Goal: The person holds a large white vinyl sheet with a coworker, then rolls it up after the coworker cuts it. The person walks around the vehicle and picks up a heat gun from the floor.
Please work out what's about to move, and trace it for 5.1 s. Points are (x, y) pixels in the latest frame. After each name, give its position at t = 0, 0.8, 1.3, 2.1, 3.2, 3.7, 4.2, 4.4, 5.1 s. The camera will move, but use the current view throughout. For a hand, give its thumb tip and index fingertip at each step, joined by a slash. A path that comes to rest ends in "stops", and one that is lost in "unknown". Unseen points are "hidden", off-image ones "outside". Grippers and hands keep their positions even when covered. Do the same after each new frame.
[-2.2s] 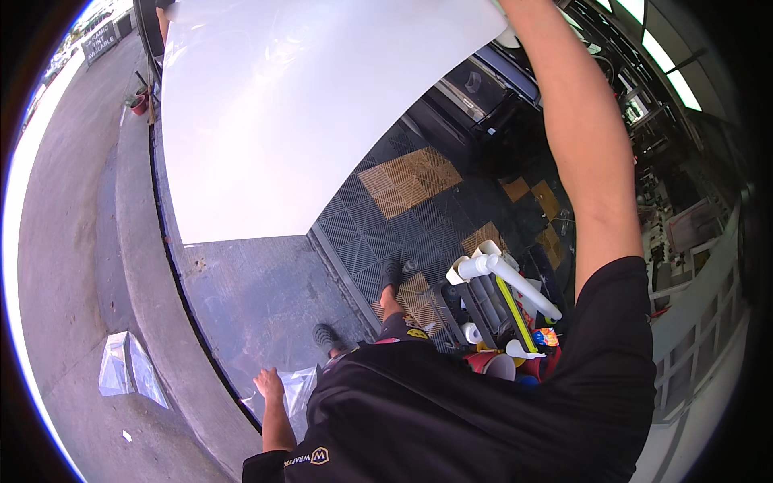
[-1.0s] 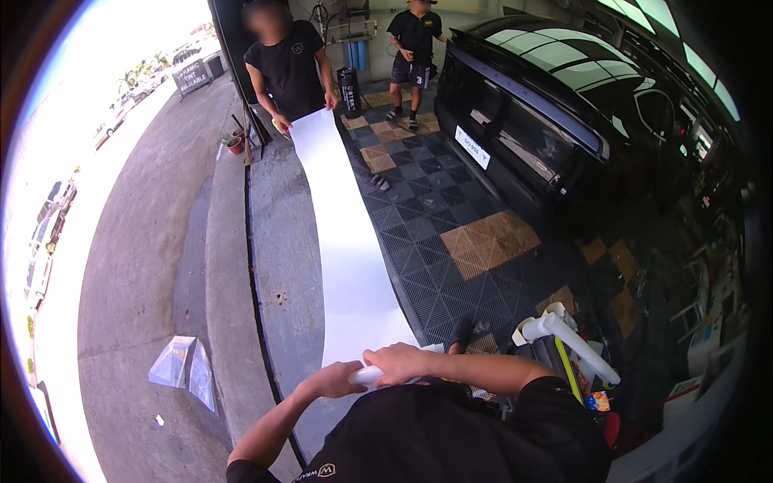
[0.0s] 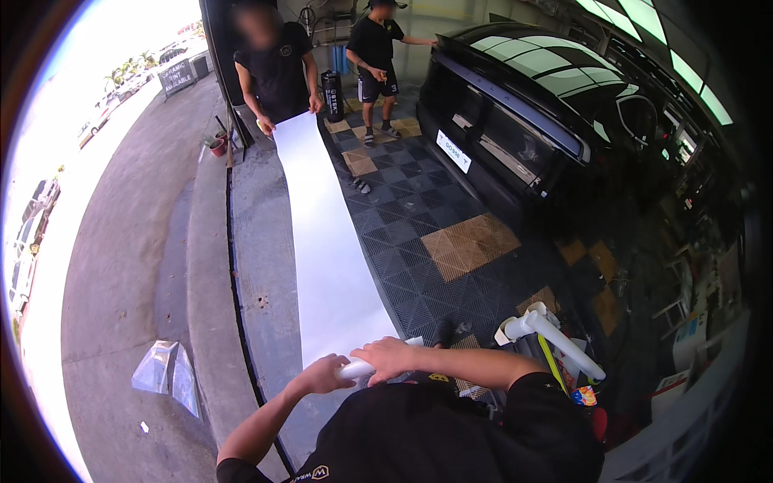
white vinyl sheet roll: (362, 365) (345, 358) (343, 355) (337, 310) (382, 110) (396, 133) (362, 207) (352, 218) (358, 248)
clear plastic liner film: hidden hidden hidden hidden (314, 372) (358, 377) stops
left hand: (355, 386)/(348, 369) (355, 369)/(342, 345) (353, 366)/(342, 345) (357, 351)/(356, 322) (334, 412)/(334, 407) (304, 380)/(311, 378) (326, 229)/(326, 188) (319, 235)/(311, 212) (320, 268)/(317, 236)
right hand: (375, 379)/(360, 356) (366, 366)/(360, 348) (365, 361)/(357, 343) (355, 333)/(352, 318) (426, 114)/(409, 111) (419, 134)/(396, 133) (376, 200)/(346, 189) (404, 235)/(387, 190) (401, 259)/(392, 241)

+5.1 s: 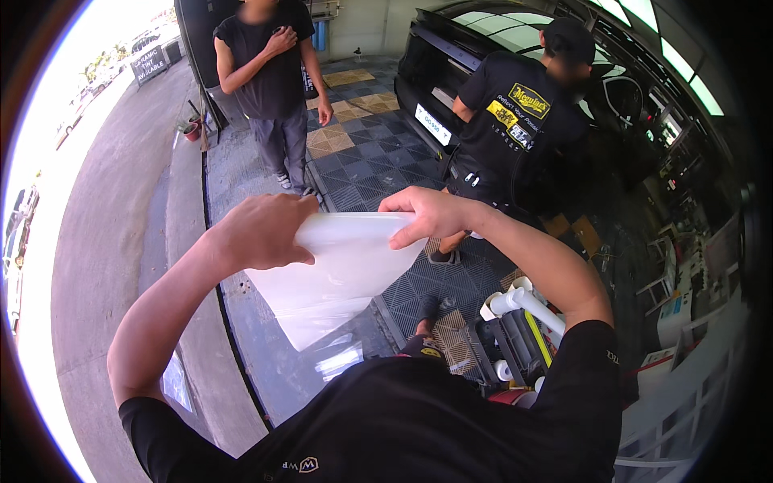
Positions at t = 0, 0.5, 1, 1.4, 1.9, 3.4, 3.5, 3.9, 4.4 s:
white vinyl sheet roll: (344, 235) (333, 196) (390, 250) (425, 241) (469, 215) (491, 194) (490, 195) (454, 185) (541, 77)
clear plastic liner film: (338, 361) (338, 361) (338, 361) (338, 361) (338, 361) (338, 361) (338, 361) (433, 244) (260, 366)
left hand: (306, 260)/(300, 225) (302, 231)/(301, 208) (351, 271)/(349, 239) (398, 254)/(397, 226) (456, 229)/(443, 204) (480, 191)/(474, 184) (471, 195)/(470, 180) (446, 184)/(446, 196) (240, 371)/(239, 375)
right hand: (390, 245)/(379, 225) (371, 189)/(374, 162) (413, 272)/(415, 236) (446, 263)/(435, 232) (493, 231)/(475, 210) (512, 217)/(504, 193) (502, 212)/(491, 195) (455, 192)/(446, 193) (546, 67)/(537, 69)

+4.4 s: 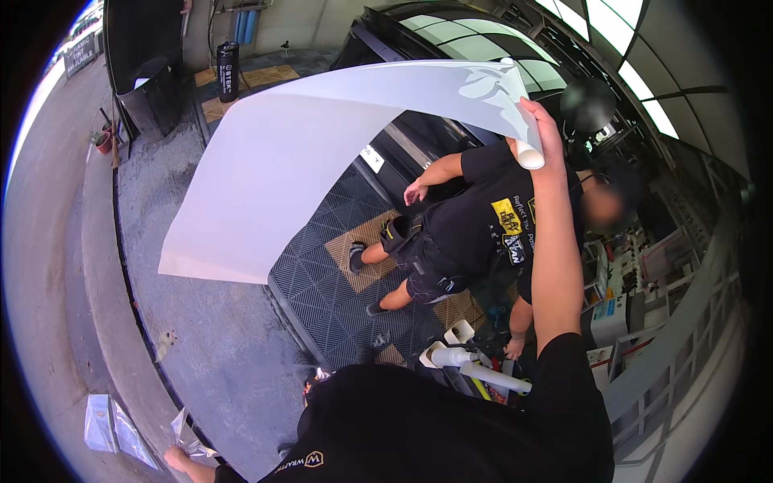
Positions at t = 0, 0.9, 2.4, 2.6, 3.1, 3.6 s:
white vinyl sheet roll: (513, 111) (349, 305) (362, 328) (360, 313) (366, 291) (357, 306)
clear plastic liner film: (190, 437) (281, 384) stops
left hand: (173, 448)/(174, 450) (322, 318)/(322, 284) (349, 337)/(351, 312) (354, 327)/(356, 299) (347, 305)/(356, 277) (336, 305)/(349, 278)
right hand: (524, 98)/(509, 99) (376, 324)/(358, 301) (377, 347)/(360, 324) (373, 336)/(370, 305) (376, 315)/(371, 285) (372, 322)/(361, 299)

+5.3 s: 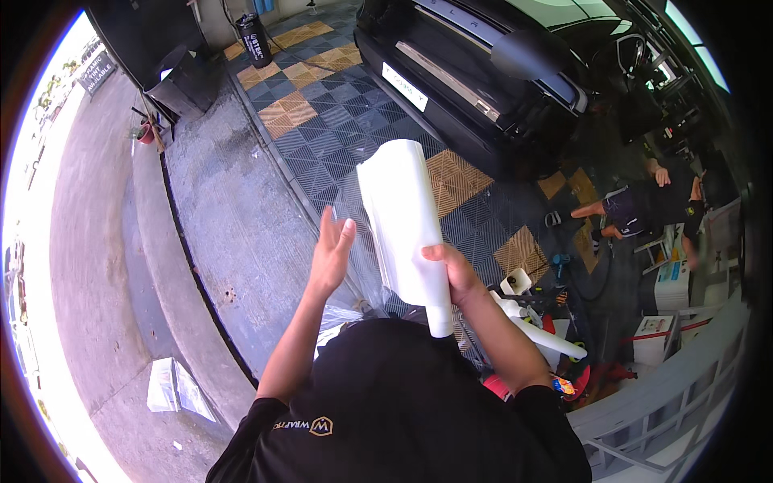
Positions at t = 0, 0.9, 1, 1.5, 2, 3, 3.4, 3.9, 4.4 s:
white vinyl sheet roll: (411, 229) (462, 244) (453, 243) (441, 266) (460, 259) (524, 175) (529, 176) (505, 147) (493, 142)
left hand: (350, 224)/(329, 213) (375, 239)/(375, 237) (444, 220)/(441, 223) (414, 233)/(406, 232) (449, 234)/(443, 238) (532, 166)/(529, 169) (533, 164)/(529, 174) (499, 140)/(499, 140) (489, 121)/(476, 125)
right hand: (427, 250)/(405, 246) (470, 265)/(461, 251) (456, 268)/(463, 244) (478, 306)/(487, 278) (473, 289)/(482, 268) (558, 190)/(547, 195) (558, 183)/(546, 183) (517, 150)/(500, 164) (508, 148)/(496, 166)

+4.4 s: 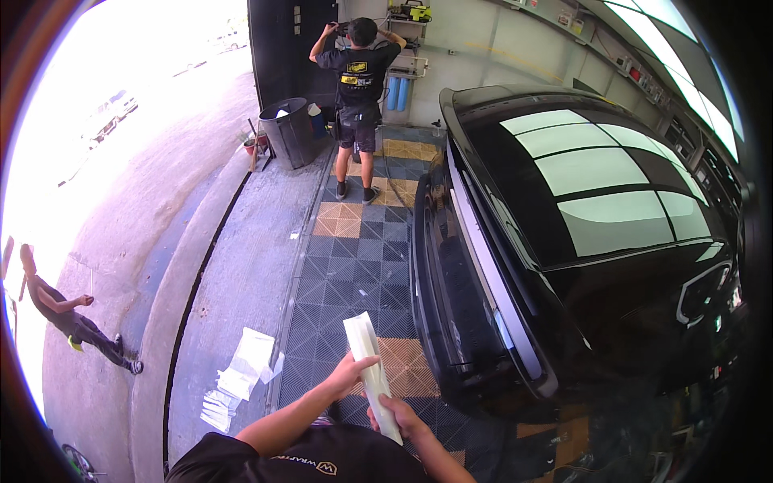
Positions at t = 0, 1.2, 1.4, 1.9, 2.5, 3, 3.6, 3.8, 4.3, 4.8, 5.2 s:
white vinyl sheet roll: (373, 378) (317, 341) (291, 346) (277, 331) (306, 345) (317, 320) (290, 325) (224, 306) (249, 302) (209, 235) (196, 217)
left hand: (376, 358)/(377, 350) (310, 343)/(318, 332) (284, 369)/(298, 350) (273, 305)/(277, 309) (305, 316)/(306, 320) (312, 302)/(316, 306) (287, 305)/(290, 305) (212, 296)/(219, 296) (251, 287)/(253, 292) (205, 225)/(207, 227) (190, 211)/(193, 211)
right hand: (384, 394)/(364, 400) (349, 373)/(337, 372) (328, 380)/(312, 385) (320, 406)/(321, 391) (344, 407)/(344, 399) (362, 412)/(355, 392) (335, 412)/(328, 397) (312, 368)/(283, 358) (277, 339)/(276, 335) (250, 240)/(237, 253) (227, 236)/(210, 240)

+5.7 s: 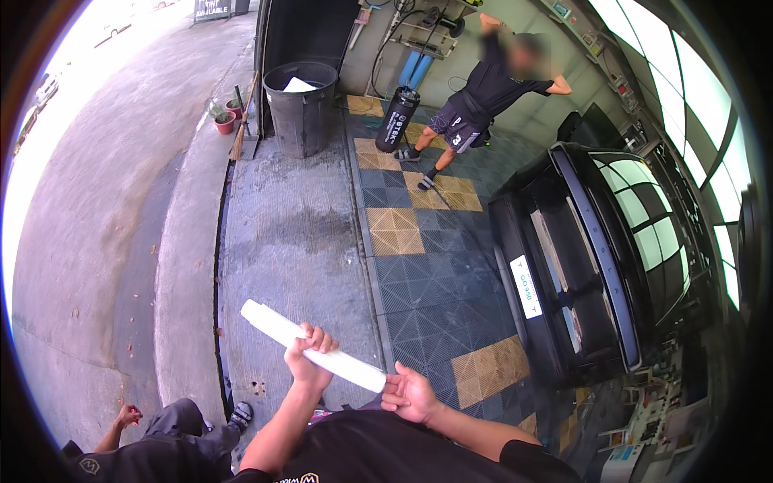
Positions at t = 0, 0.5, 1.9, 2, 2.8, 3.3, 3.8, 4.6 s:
white vinyl sheet roll: (314, 347) (309, 347) (324, 360) (328, 357) (526, 366) (561, 373) (623, 391) (625, 408)
left hand: (309, 342)/(308, 336) (305, 342)/(304, 336) (320, 339)/(319, 343) (325, 336)/(324, 337) (543, 378)/(547, 373) (559, 365)/(557, 366) (635, 393)/(633, 393) (626, 407)/(626, 406)
right hand: (401, 363)/(378, 381) (393, 371)/(371, 385) (378, 416)/(374, 405) (381, 415)/(378, 406) (510, 420)/(506, 416) (553, 417)/(558, 409) (595, 423)/(596, 419) (619, 427)/(620, 425)

